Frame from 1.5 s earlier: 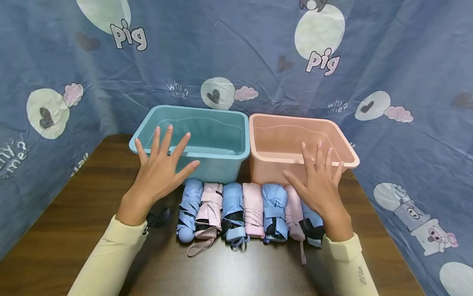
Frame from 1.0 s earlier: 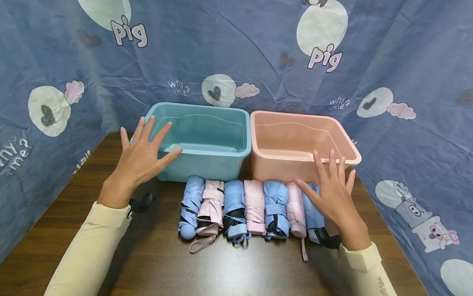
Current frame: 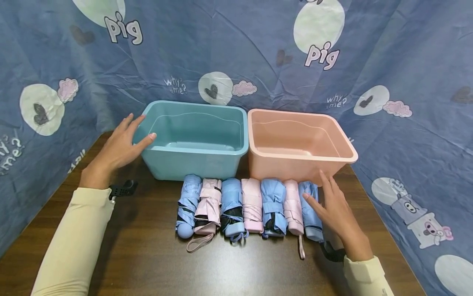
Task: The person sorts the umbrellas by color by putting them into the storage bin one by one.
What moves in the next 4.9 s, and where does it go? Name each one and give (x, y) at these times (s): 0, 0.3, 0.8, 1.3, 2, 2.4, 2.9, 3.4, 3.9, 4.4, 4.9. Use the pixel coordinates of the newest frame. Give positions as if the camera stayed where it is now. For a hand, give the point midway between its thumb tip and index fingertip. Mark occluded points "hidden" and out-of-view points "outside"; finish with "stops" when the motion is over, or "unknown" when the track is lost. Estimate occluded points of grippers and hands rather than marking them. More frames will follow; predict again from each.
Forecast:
light blue folded umbrella: (311, 213) (311, 213) (311, 213) (309, 211) (311, 210) (312, 211) (316, 207) (318, 203) (312, 187) (294, 158) (275, 135)
right hand: (304, 182) (304, 185) (302, 191) (300, 194) (302, 193) (307, 193) (312, 191) (314, 186) (309, 168) (293, 140) (275, 120)

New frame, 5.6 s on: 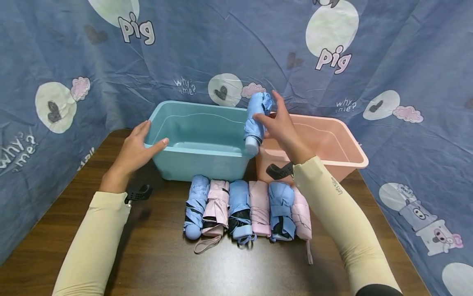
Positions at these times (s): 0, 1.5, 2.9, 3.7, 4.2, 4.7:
light blue folded umbrella: (256, 122) (233, 138) (235, 146) stops
right hand: (256, 104) (226, 132) (244, 129) (275, 147) (295, 160) (304, 169)

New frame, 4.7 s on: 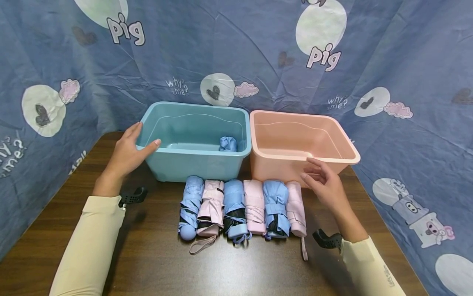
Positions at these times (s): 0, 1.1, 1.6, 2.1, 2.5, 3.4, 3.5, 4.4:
pink folded umbrella: (296, 209) (296, 209) (296, 209) (297, 202) (296, 202) (302, 205) (303, 204) (312, 199)
right hand: (297, 166) (288, 191) (287, 192) (284, 190) (286, 191) (293, 191) (294, 191) (303, 184)

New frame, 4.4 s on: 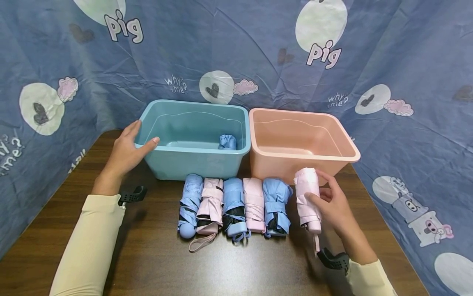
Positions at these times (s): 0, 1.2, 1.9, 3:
pink folded umbrella: (308, 199) (318, 153) (306, 131) (282, 118)
right hand: (303, 183) (317, 135) (302, 114) (282, 104)

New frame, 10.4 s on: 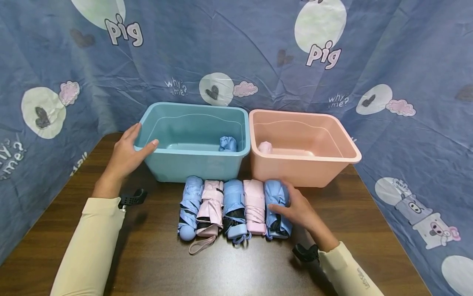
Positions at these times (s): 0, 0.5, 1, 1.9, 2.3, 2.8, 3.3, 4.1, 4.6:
blue folded umbrella with black lining: (277, 209) (277, 209) (277, 209) (278, 209) (281, 209) (283, 208) (277, 205) (266, 183) (256, 159)
right hand: (267, 191) (264, 191) (264, 191) (268, 191) (272, 191) (274, 189) (267, 186) (256, 163) (248, 141)

